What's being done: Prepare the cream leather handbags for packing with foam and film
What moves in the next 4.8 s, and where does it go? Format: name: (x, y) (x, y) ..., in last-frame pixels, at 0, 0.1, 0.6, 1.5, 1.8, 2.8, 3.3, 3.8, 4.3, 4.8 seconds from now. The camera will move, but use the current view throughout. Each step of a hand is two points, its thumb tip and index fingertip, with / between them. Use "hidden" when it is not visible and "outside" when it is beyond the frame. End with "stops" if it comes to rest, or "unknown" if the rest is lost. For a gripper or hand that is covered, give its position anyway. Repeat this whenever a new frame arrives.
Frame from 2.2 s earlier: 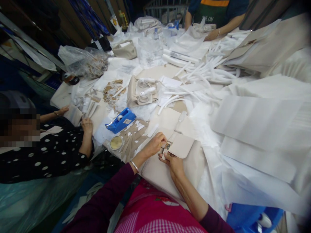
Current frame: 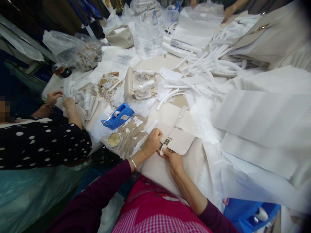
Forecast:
left hand: (161, 136)/(163, 139) (163, 138)/(164, 141) (168, 144)/(167, 148) (164, 137)/(165, 139) (166, 138)/(165, 140) (163, 139)/(165, 140) (165, 139)/(165, 139) (161, 138)/(163, 139) stops

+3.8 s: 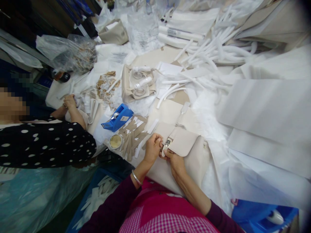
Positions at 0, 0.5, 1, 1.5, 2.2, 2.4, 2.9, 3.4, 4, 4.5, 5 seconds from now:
cream leather handbag with gold clasp: (177, 159) (177, 159) (177, 160) (177, 160) (174, 163) stops
left hand: (161, 140)/(163, 140) (164, 141)/(165, 142) (162, 141)/(164, 142) (168, 147)/(167, 146) (169, 146)/(168, 144) (170, 147)/(168, 144) (170, 148)/(167, 145) (168, 146)/(167, 145) (167, 143)/(164, 141) (166, 140)/(162, 138) (165, 140)/(161, 138)
right hand: (163, 150)/(166, 144) (164, 151)/(166, 144) (163, 150)/(166, 145) (164, 152)/(164, 152) (171, 138)/(169, 139) (171, 138)/(169, 140) (172, 140)/(171, 144) (174, 143)/(169, 144) (170, 146)/(171, 146) (168, 142)/(171, 141) (165, 142)/(169, 140)

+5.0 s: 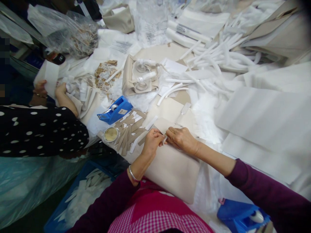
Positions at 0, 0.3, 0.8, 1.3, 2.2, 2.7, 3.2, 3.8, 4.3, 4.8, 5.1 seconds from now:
cream leather handbag with gold clasp: (173, 162) (173, 162) (172, 162) (173, 162) (175, 158) (173, 160) (174, 162) (174, 165) (172, 164) (168, 160) (167, 156)
small metal snips: hidden hidden hidden hidden hidden (169, 150) (168, 154) (170, 157) hidden hidden hidden
left hand: (165, 137)/(161, 134) (166, 140)/(160, 137) (164, 139)/(159, 136) (165, 139)/(159, 135) (166, 142)/(162, 137) (165, 141)/(163, 139) (166, 148)/(165, 143) (166, 153)/(166, 147) (162, 153)/(165, 147) (166, 147)/(169, 144) (165, 144)/(169, 144)
right hand: (165, 139)/(169, 138) (168, 130)/(165, 131) (173, 137)/(169, 138) (167, 142)/(169, 142) (152, 183)/(151, 188) (167, 158)/(165, 153) (169, 149)/(170, 156) (169, 151)/(172, 160) (165, 153)/(167, 158) (166, 151)/(162, 154) (167, 149)/(163, 152)

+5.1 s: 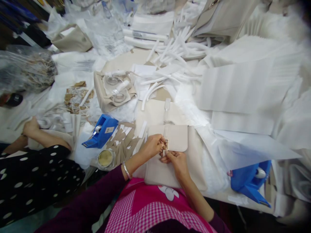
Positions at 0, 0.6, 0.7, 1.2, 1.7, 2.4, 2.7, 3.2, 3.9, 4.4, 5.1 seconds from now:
left hand: (162, 146)/(166, 144) (162, 148)/(165, 149) (162, 148)/(165, 149) (163, 147)/(166, 149) (163, 147)/(167, 143) (162, 146)/(167, 143) (162, 146)/(167, 143) (166, 144)/(168, 142) (165, 141)/(166, 143) stops

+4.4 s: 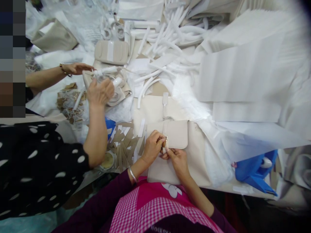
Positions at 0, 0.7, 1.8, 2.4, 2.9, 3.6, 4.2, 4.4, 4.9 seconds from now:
left hand: (164, 139)/(165, 142) (164, 139)/(165, 142) (160, 138)/(161, 140) (158, 142)/(158, 148) (161, 140)/(161, 144) (155, 131)/(160, 145) (166, 135)/(168, 136) (170, 135)/(171, 136) (171, 138)/(168, 140)
right hand: (166, 148)/(164, 152) (168, 147)/(165, 155) (164, 142)/(160, 144) (168, 140)/(163, 144) (167, 139)/(163, 143) (166, 141)/(159, 145) (168, 140)/(164, 149) (170, 140)/(166, 149) (172, 141)/(168, 152)

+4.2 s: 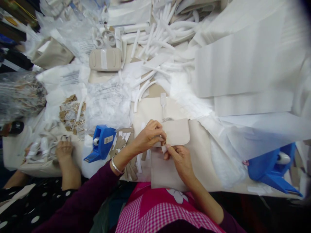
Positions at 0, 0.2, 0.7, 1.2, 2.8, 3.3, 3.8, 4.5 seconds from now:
cream leather handbag with gold clasp: (170, 155) (171, 154) (172, 154) (172, 153) (176, 172) (176, 180) (175, 178) (171, 163)
left hand: (165, 139)/(167, 139) (169, 139)/(170, 139) (171, 142)/(168, 143) (169, 140)/(168, 140) (147, 185)/(148, 181) (148, 212)/(149, 209) (136, 201)/(134, 196) (144, 118)/(143, 112)
right hand: (167, 145)/(165, 154) (170, 144)/(166, 154) (171, 144)/(169, 156) (173, 142)/(169, 152) (171, 152)/(168, 159) (172, 158)/(169, 163) (177, 154)/(173, 155) (176, 129)/(174, 118)

